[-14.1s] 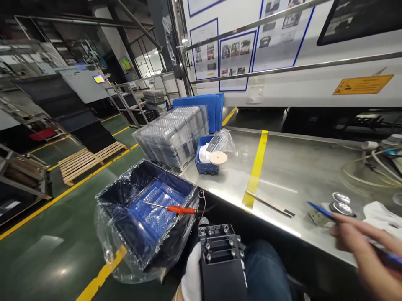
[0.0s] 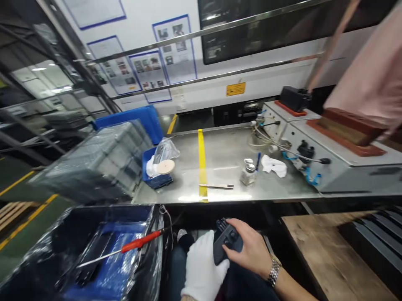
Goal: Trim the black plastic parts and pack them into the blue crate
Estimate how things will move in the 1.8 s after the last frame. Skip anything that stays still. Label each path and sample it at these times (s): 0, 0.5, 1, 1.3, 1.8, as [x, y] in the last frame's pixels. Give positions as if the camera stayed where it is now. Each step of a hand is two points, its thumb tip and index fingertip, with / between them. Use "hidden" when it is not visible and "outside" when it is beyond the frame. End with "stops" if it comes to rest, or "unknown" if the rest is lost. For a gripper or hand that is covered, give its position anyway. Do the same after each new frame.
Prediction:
black plastic housing: [226, 241] [191, 271] [181, 282] [175, 276] [160, 280]
metal utility knife: [216, 186] [216, 190] [222, 212] [199, 255] [196, 248]
left hand: [218, 257]/[213, 236] [188, 268]/[185, 259] [171, 255]/[181, 252] [157, 258]/[164, 249] [144, 265]/[166, 253]
right hand: [226, 247]/[224, 225] [213, 190]/[214, 192] [223, 214]/[227, 218] [209, 256]/[202, 245] [204, 253]/[197, 246]

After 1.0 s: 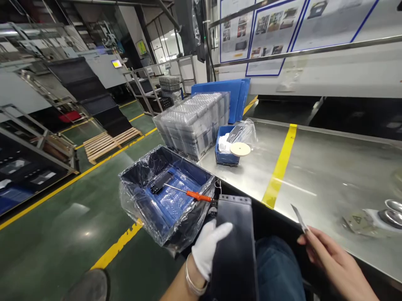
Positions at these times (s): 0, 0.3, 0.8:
black plastic housing: [234, 249] [222, 237] [213, 231]
metal utility knife: [306, 230] [287, 255] [289, 248]
left hand: [232, 223]/[238, 227] [211, 213]/[219, 211] [204, 211]/[223, 216]
right hand: [303, 232]/[297, 238] [281, 259]/[273, 243] [277, 253]/[270, 240]

